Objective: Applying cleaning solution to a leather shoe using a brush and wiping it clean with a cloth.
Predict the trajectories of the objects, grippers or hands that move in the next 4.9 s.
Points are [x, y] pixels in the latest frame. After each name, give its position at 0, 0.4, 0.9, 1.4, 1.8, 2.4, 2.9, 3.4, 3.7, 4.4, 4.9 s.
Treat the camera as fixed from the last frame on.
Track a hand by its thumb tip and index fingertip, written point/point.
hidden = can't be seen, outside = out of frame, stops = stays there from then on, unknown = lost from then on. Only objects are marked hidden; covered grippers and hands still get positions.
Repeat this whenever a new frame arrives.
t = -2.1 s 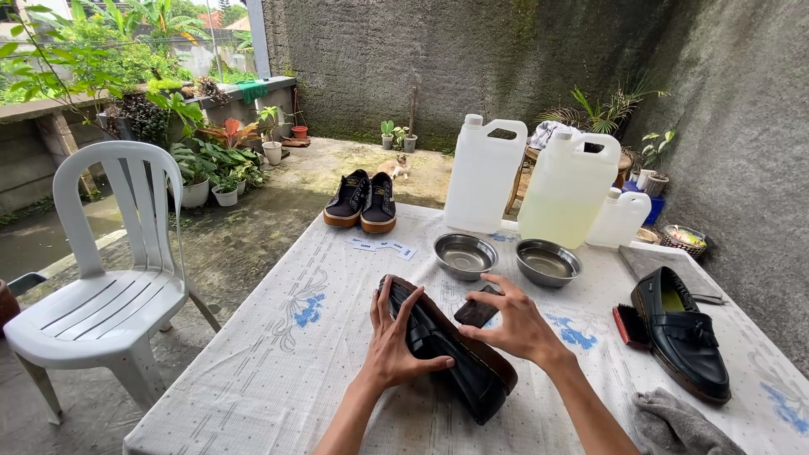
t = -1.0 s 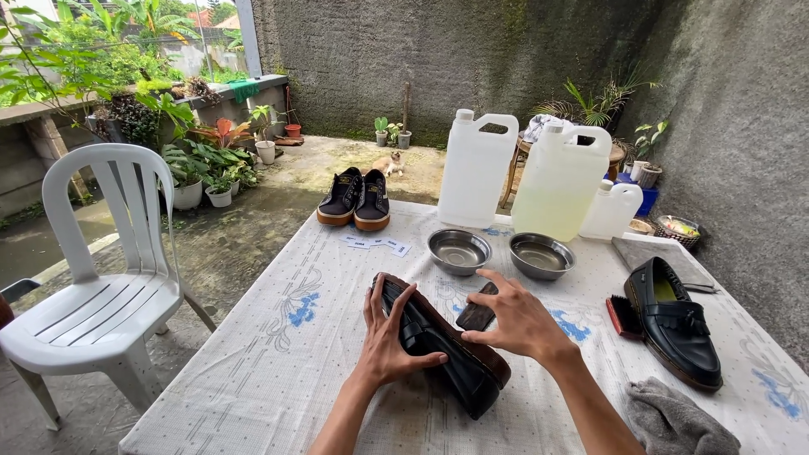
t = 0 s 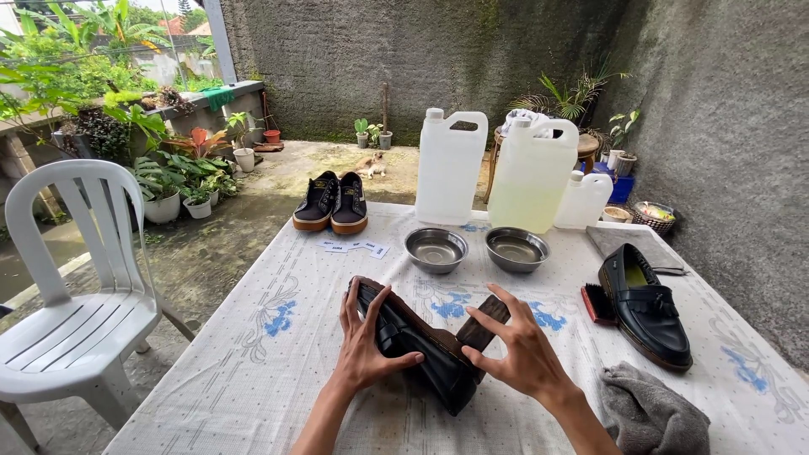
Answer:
dark wooden brush with pale bristles: [482, 324] [496, 332] [509, 342] [512, 352] [512, 350] [495, 369] [494, 364] [501, 341] [492, 351] [474, 357] [474, 357]
grey cloth: [650, 411] [650, 411] [650, 411] [650, 411] [650, 411] [650, 411] [650, 411] [650, 411] [650, 411] [636, 396] [364, 323]
right hand: [464, 350]/[468, 310] [473, 364]/[474, 324] [481, 378]/[481, 334] [468, 387]/[473, 339] [473, 382]/[480, 336] [459, 406]/[463, 355] [455, 402]/[463, 352] [483, 368]/[504, 333] [499, 380]/[511, 317] [642, 399]/[649, 368] [430, 318]/[406, 295]

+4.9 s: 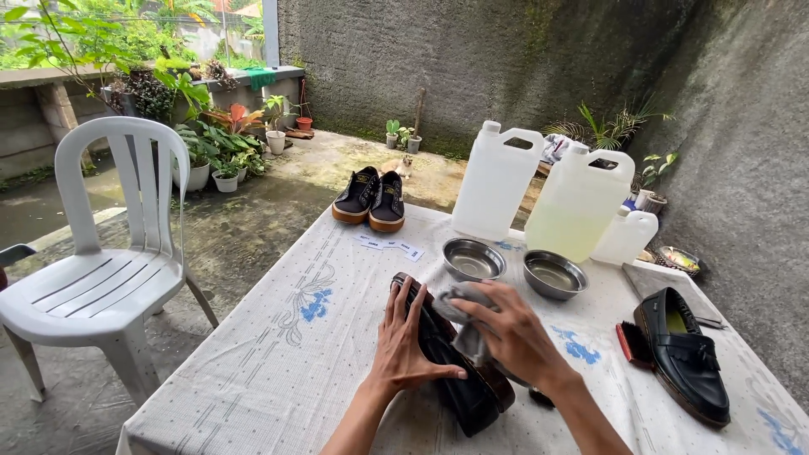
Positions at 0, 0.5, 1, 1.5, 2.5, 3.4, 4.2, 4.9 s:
grey cloth: [469, 322] [467, 352] [508, 400] [556, 412] [482, 357] [500, 379] [492, 372] [533, 371]
left hand: [466, 375]/[423, 283] [462, 380]/[420, 283] [465, 381]/[422, 283] [466, 379]/[423, 283] [463, 380]/[427, 286] [464, 382]/[427, 286] [436, 325]/[433, 292] [433, 318]/[425, 285]
right hand: [473, 327]/[455, 301] [474, 346]/[450, 338] [531, 396]/[488, 387] [563, 424]/[532, 387] [486, 347]/[453, 340] [473, 382]/[471, 368] [460, 355]/[457, 334] [501, 343]/[496, 318]

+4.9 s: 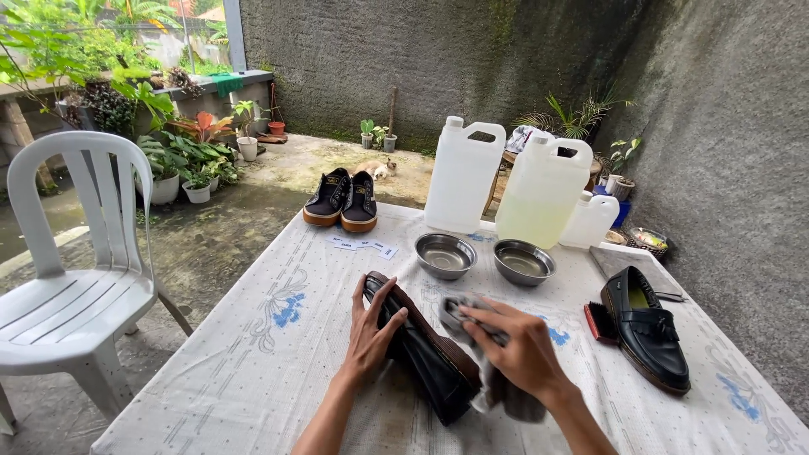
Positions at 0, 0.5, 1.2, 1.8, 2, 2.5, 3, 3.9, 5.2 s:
grey cloth: [480, 350] [456, 377] [451, 359] [459, 384] [481, 400] [438, 350] [452, 370] [456, 339] [467, 391]
right hand: [468, 330]/[463, 307] [442, 370]/[436, 351] [440, 346]/[442, 301] [442, 375]/[440, 341] [473, 403]/[467, 364] [415, 324]/[403, 287] [415, 348]/[415, 314] [421, 314]/[420, 292] [445, 379]/[438, 365]

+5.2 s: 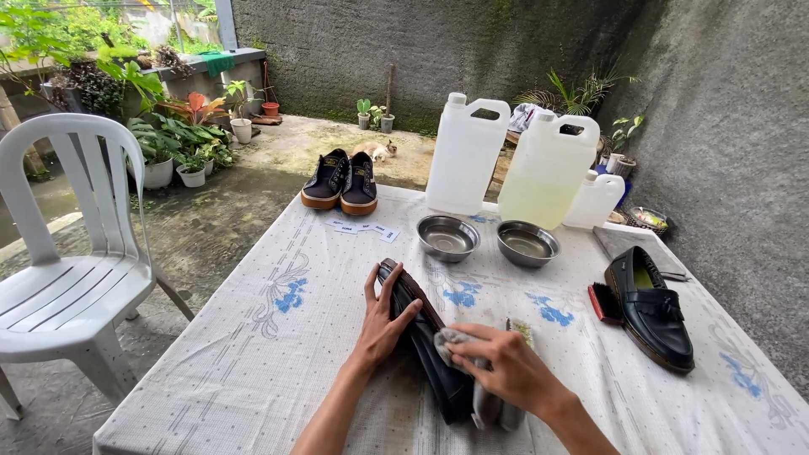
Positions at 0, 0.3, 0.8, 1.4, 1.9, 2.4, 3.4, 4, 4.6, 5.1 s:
black leather loafer: [426, 341] [433, 343] [434, 343] [430, 341] [438, 338] [442, 343] [445, 369] [466, 363] [471, 373] [472, 373]
dark wooden brush with pale bristles: [521, 336] [521, 336] [521, 336] [521, 336] [521, 336] [521, 336] [530, 336] [522, 338] [511, 342] [511, 322]
grey cloth: [478, 377] [523, 413] [531, 406] [541, 402] [544, 405] [663, 406] stops
left hand: [418, 303]/[402, 266] [418, 303]/[403, 267] [416, 303]/[401, 268] [412, 302]/[398, 268] [420, 306]/[400, 267] [423, 309]/[404, 267] [442, 340]/[417, 287] [469, 363]/[448, 294] [472, 373]/[464, 302] [471, 376]/[470, 306]
right hand: [454, 364]/[446, 350] [509, 424]/[505, 419] [517, 429]/[511, 423] [521, 405]/[519, 395] [526, 383]/[526, 368] [577, 371]/[585, 328] [522, 361]/[517, 313] [513, 371]/[510, 302] [491, 384]/[496, 325] [499, 363]/[507, 307]

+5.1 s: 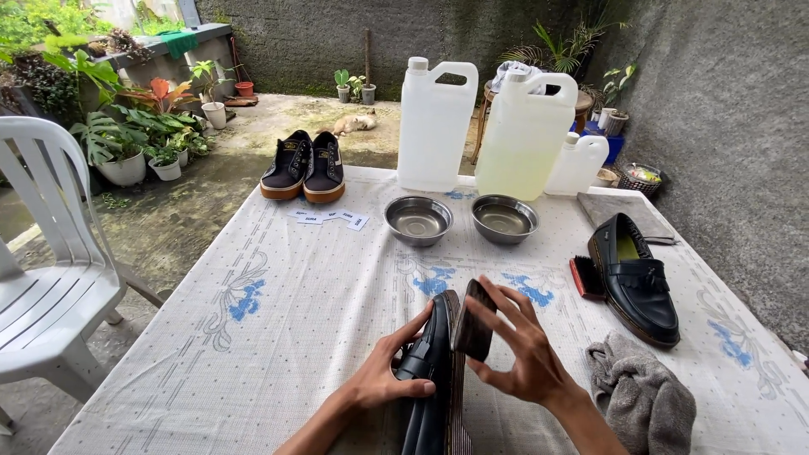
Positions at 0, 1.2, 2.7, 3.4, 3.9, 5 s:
dark wooden brush with pale bristles: [474, 320] [484, 305] [476, 330] [477, 322] [469, 322] [455, 292]
right hand: [467, 362]/[472, 302] [471, 342]/[480, 290] [486, 370]/[461, 317] [484, 359]/[454, 297] [480, 357]/[450, 309] [450, 317]/[446, 277]

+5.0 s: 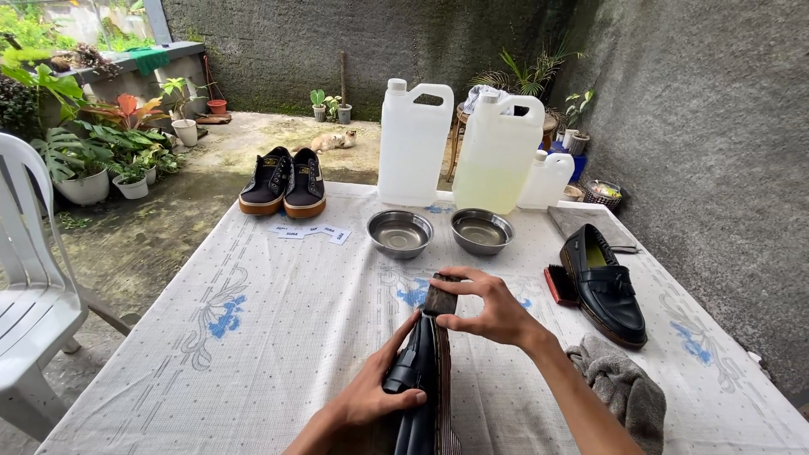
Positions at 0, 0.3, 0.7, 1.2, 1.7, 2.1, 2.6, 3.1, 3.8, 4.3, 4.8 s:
dark wooden brush with pale bristles: [441, 297] [452, 335] [444, 325] [448, 318] [451, 325] [453, 329] [478, 323] [478, 298] [456, 284] [457, 270] [452, 273]
right hand: [438, 321]/[432, 283] [461, 366]/[431, 319] [459, 357]/[427, 316] [453, 354]/[429, 306] [439, 365]/[436, 311] [431, 356]/[452, 304] [453, 341]/[484, 302] [452, 318]/[479, 277] [429, 291]/[460, 279] [431, 277]/[459, 261] [425, 287]/[452, 261]

